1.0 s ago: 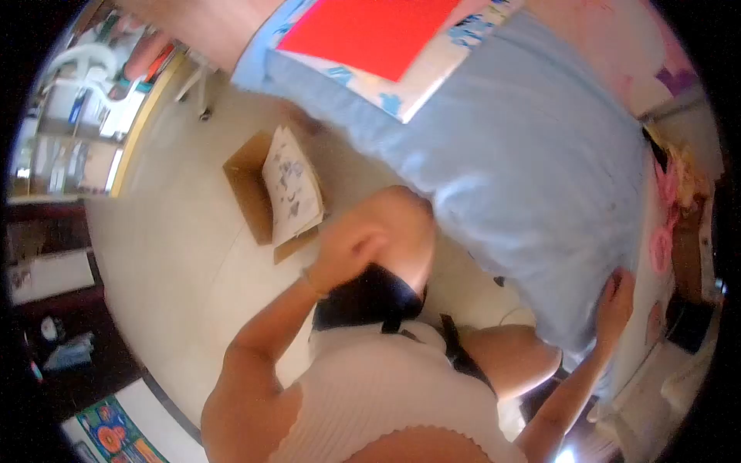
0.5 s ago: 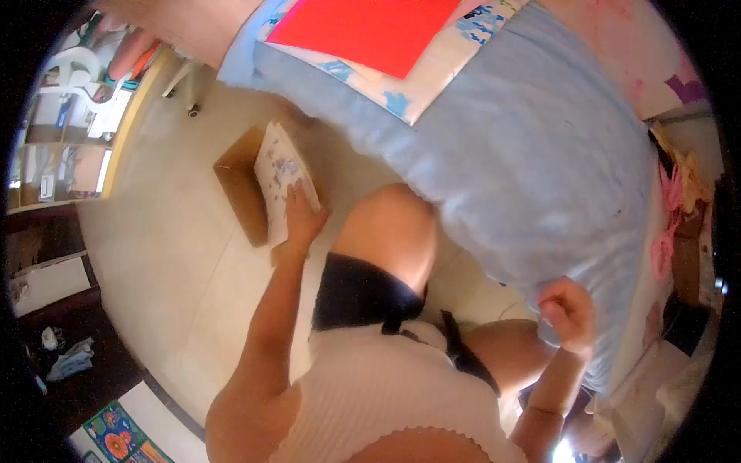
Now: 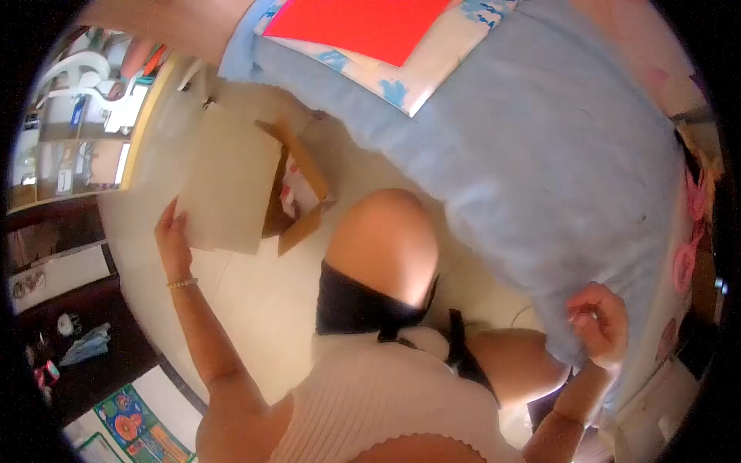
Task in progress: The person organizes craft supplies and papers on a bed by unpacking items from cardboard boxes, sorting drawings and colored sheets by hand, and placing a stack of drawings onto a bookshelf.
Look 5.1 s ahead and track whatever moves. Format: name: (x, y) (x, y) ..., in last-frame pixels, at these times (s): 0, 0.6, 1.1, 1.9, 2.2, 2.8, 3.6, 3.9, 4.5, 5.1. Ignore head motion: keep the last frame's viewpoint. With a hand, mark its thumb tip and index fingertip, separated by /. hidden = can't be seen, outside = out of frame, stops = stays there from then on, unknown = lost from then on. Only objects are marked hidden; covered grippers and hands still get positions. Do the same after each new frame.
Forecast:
stack of white paper drawings: (229, 183) hidden hidden hidden (39, 309) (56, 164) (118, 81) (127, 58) (138, 50) (138, 50)
right hand: (578, 315)/(574, 306) outside/(263, 378) unknown

